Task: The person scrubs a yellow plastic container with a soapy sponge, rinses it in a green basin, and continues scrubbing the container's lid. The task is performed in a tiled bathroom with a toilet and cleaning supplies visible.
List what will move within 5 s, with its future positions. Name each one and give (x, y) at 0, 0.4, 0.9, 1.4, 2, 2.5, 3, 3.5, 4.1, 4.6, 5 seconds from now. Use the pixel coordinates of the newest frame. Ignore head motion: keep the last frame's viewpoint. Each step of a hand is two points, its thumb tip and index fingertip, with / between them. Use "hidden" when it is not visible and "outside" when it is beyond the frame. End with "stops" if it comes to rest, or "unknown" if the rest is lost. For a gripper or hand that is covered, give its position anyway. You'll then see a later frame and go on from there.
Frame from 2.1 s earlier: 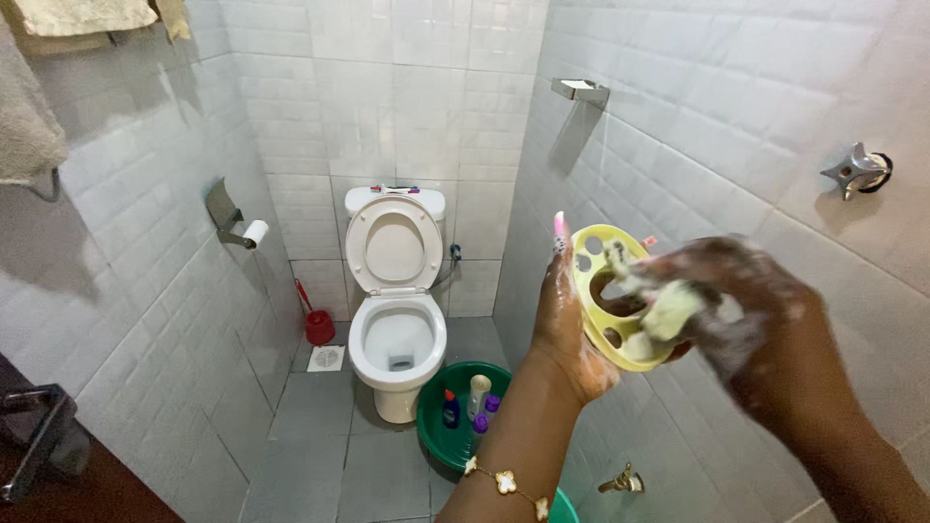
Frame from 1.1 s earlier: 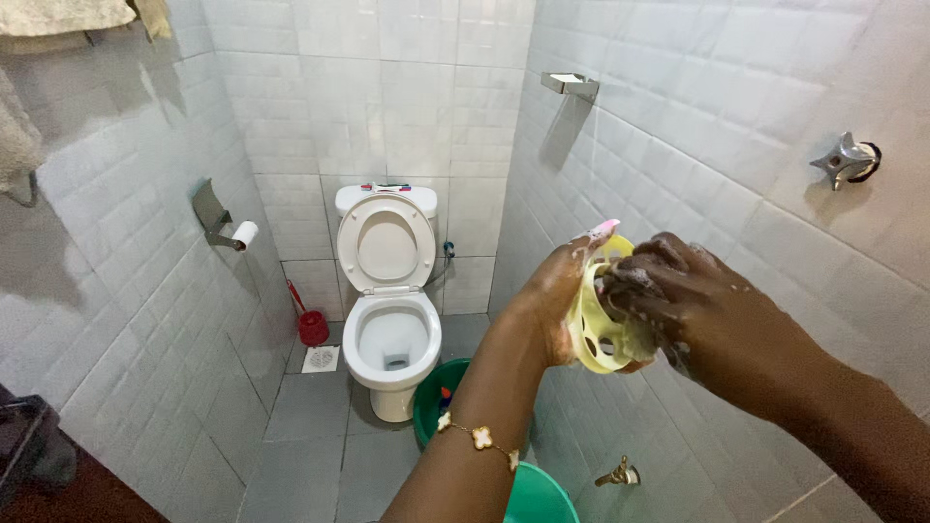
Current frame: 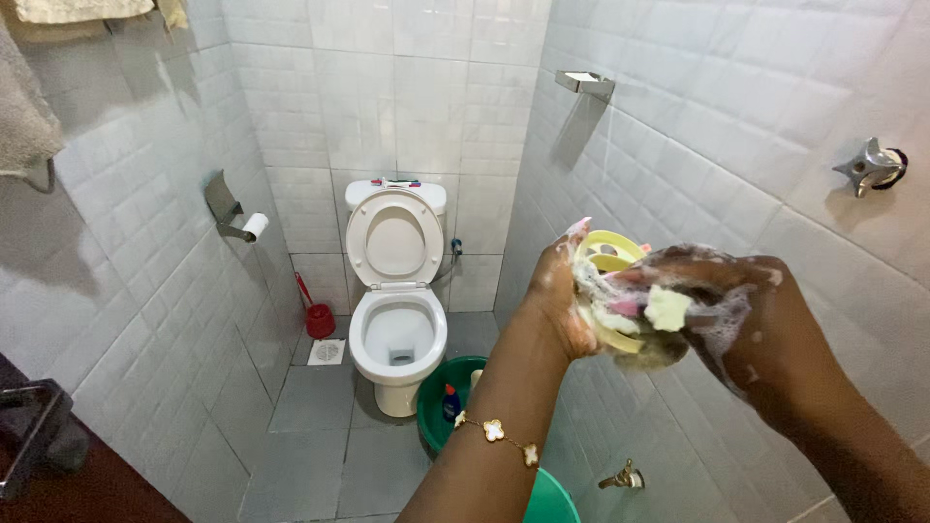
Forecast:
yellow oval plastic lid with holes: (613, 291) (617, 279) (611, 298) (614, 271) (595, 257) (599, 256) (609, 262) (618, 267) (644, 276) (668, 284) (656, 284)
soapy pale green sponge: (654, 317) (632, 312) (641, 322) (670, 264) (625, 286) (624, 308) (612, 289) (662, 271) (619, 276) (695, 230) (667, 259)
left hand: (582, 224)/(651, 244) (590, 220)/(643, 223) (583, 233)/(633, 245) (640, 255)/(626, 212) (553, 215)/(623, 229) (543, 190)/(611, 198) (560, 234)/(630, 246) (603, 247)/(611, 238) (635, 255)/(659, 246) (645, 227)/(689, 220) (599, 222)/(673, 229)
right hand: (666, 306)/(632, 281) (647, 303)/(629, 275) (642, 329)/(626, 297) (670, 248)/(652, 260) (647, 307)/(622, 255) (638, 332)/(621, 274) (641, 299)/(627, 245) (669, 264)/(667, 219) (626, 263)/(617, 210) (703, 215)/(696, 184) (651, 261)/(652, 228)

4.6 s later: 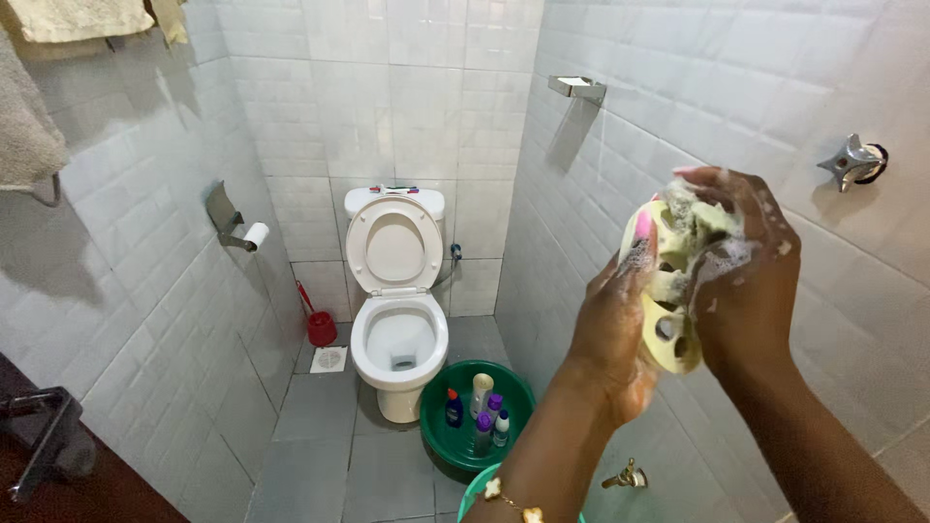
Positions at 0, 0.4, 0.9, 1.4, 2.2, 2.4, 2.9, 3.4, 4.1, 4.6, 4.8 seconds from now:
yellow oval plastic lid with holes: (664, 286) (653, 286) (641, 286) (636, 277) (635, 305) (638, 301) (636, 275) (622, 273) (610, 253) (630, 258) (641, 273)
soapy pale green sponge: (689, 232) (663, 261) (670, 276) (646, 293) (656, 323) (663, 306) (665, 300) (673, 281) (627, 297) (687, 285) (690, 269)
left hand: (640, 231)/(684, 223) (595, 226)/(669, 231) (588, 215)/(654, 232) (610, 209)/(643, 227) (625, 229)/(652, 252) (637, 233)/(667, 251) (636, 211)/(670, 214) (590, 193)/(640, 221) (605, 203)/(634, 220) (631, 226)/(649, 174) (640, 243)/(673, 206)
right hand: (696, 218)/(689, 187) (647, 263)/(647, 231) (669, 290)/(661, 244) (665, 322)/(635, 273) (681, 348)/(637, 315) (692, 328)/(640, 287) (694, 340)/(672, 280) (684, 286)/(680, 262) (647, 334)/(637, 280) (708, 311)/(697, 259) (709, 269)/(696, 231)

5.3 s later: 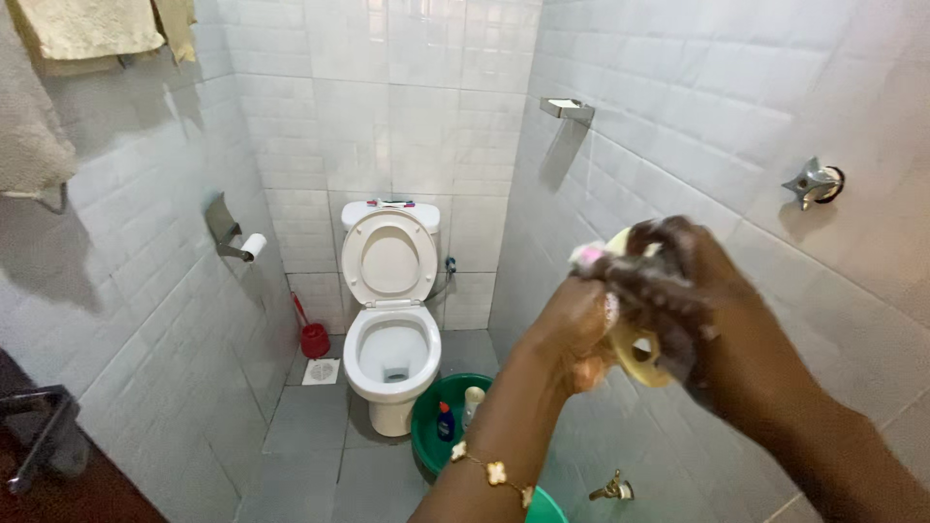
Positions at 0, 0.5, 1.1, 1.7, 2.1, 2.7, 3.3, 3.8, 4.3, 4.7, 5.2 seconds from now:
yellow oval plastic lid with holes: (636, 308) (619, 281) (611, 311) (605, 297) (623, 302) (634, 320) (584, 278) (606, 291) (591, 348) (589, 288) (579, 293)
soapy pale green sponge: (654, 298) (688, 287) (698, 340) (706, 352) (697, 325) (693, 315) (681, 330) (667, 305) (651, 334) (658, 297) (671, 294)
left hand: (639, 266)/(668, 267) (626, 277)/(636, 240) (581, 228)/(589, 260) (584, 225)/(563, 249) (594, 225)/(594, 237) (607, 236)/(616, 280) (520, 234)/(550, 252) (560, 234)/(593, 254) (598, 312)/(613, 323) (603, 303)/(596, 325) (599, 306)/(588, 328)
right hand: (635, 307)/(619, 256) (689, 303)/(677, 259) (665, 338)/(660, 305) (661, 345)/(666, 300) (675, 304)/(678, 274) (677, 291)/(671, 264) (688, 305)/(665, 280) (674, 294)/(658, 276) (624, 305)/(604, 285) (649, 280)/(610, 253) (639, 303)/(602, 270)

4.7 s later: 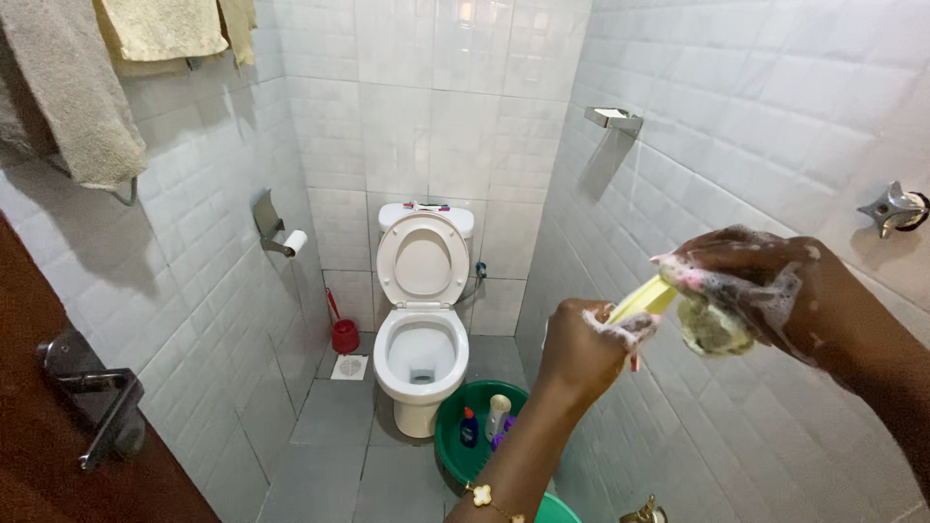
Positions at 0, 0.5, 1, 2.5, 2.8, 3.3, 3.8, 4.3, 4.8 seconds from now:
yellow oval plastic lid with holes: (636, 305) (625, 310) (632, 315) (646, 314) (637, 314) (629, 327) (606, 304) (606, 303) (634, 315)
soapy pale green sponge: (712, 320) (727, 318) (735, 318) (746, 300) (720, 307) (689, 337) (704, 365) (694, 362) (704, 335)
left hand: (651, 322)/(641, 344) (646, 324)/(633, 346) (662, 329)/(630, 332) (634, 281)/(617, 329) (592, 246)/(619, 294) (588, 261)/(608, 299) (550, 243)/(584, 261) (545, 238)/(581, 265) (579, 237)/(613, 283)
right hand: (701, 302)/(661, 271) (691, 325)/(652, 289) (699, 302)/(668, 291) (737, 272)/(707, 250) (731, 282)/(703, 258) (694, 316)/(671, 285) (698, 308)/(684, 296) (677, 303)/(666, 290) (691, 282)/(685, 256)

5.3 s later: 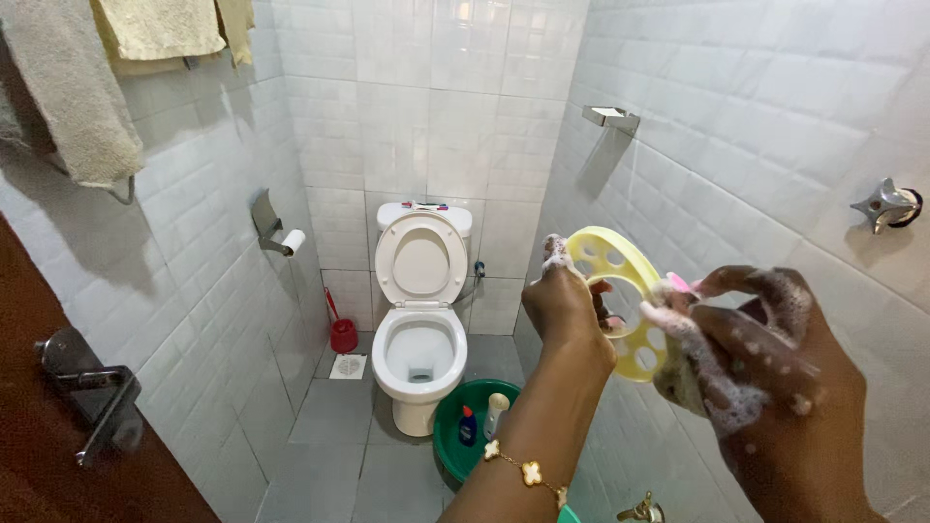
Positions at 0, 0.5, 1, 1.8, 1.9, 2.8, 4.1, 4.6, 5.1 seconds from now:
yellow oval plastic lid with holes: (616, 304) (640, 322) (649, 343) (603, 291) (609, 289) (669, 354) (629, 297) (616, 286) (643, 293)
soapy pale green sponge: (686, 370) (712, 343) (718, 315) (665, 369) (667, 359) (752, 330) (690, 325) (697, 301) (659, 318)
left hand: (550, 240)/(590, 266) (597, 236)/(622, 289) (616, 254)/(619, 293) (550, 247)/(586, 267) (552, 252)/(591, 269) (646, 304)/(656, 326) (577, 283)/(597, 283) (620, 266)/(631, 270) (625, 231)/(651, 263)
right hand: (678, 336)/(673, 298) (688, 309)/(672, 276) (682, 290)/(644, 253) (668, 334)/(675, 283) (678, 319)/(682, 287) (723, 261)/(682, 288) (682, 278)/(676, 281) (722, 276)/(716, 256) (685, 318)/(660, 294)

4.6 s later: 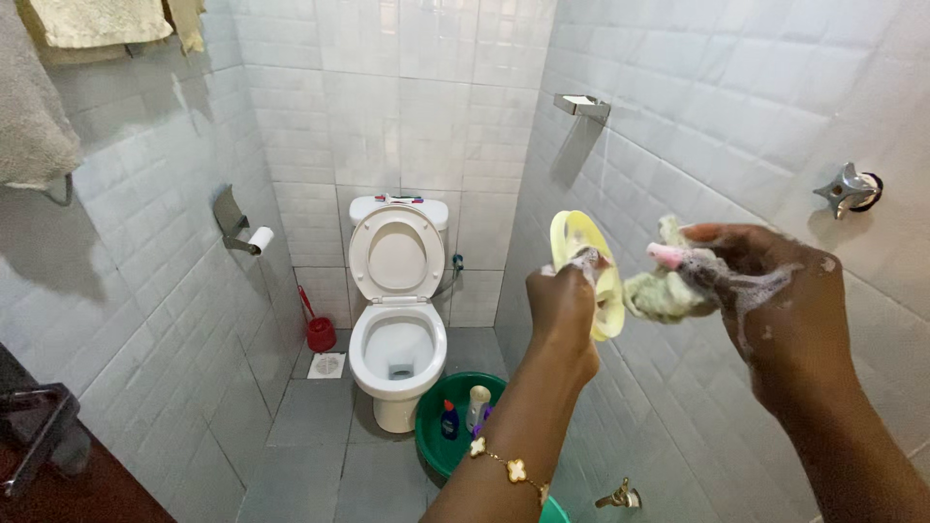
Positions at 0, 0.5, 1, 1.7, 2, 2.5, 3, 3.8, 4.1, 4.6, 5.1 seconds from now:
yellow oval plastic lid with holes: (587, 275) (614, 281) (614, 310) (636, 303) (625, 296) (645, 316) (596, 286) (616, 279) (606, 278) (613, 290) (610, 267)
soapy pale green sponge: (667, 288) (631, 306) (657, 346) (657, 307) (662, 281) (659, 264) (652, 313) (689, 338) (672, 282) (625, 302) (601, 257)
left hand: (591, 255)/(602, 258) (594, 219)/(621, 251) (603, 224)/(635, 261) (626, 236)/(660, 223) (581, 226)/(633, 210) (631, 247)/(673, 229) (537, 237)/(590, 237) (600, 241)/(609, 238) (596, 239)/(609, 239) (555, 215)/(620, 215) (593, 242)/(649, 222)
right hand: (691, 261)/(685, 241) (656, 305)/(631, 281) (646, 387)/(617, 315) (673, 293)/(651, 300) (698, 272)/(685, 261) (676, 270)/(685, 262) (669, 309)/(657, 294) (699, 312)/(674, 306) (671, 302)/(677, 265) (644, 318)/(626, 294) (619, 309)/(603, 261)

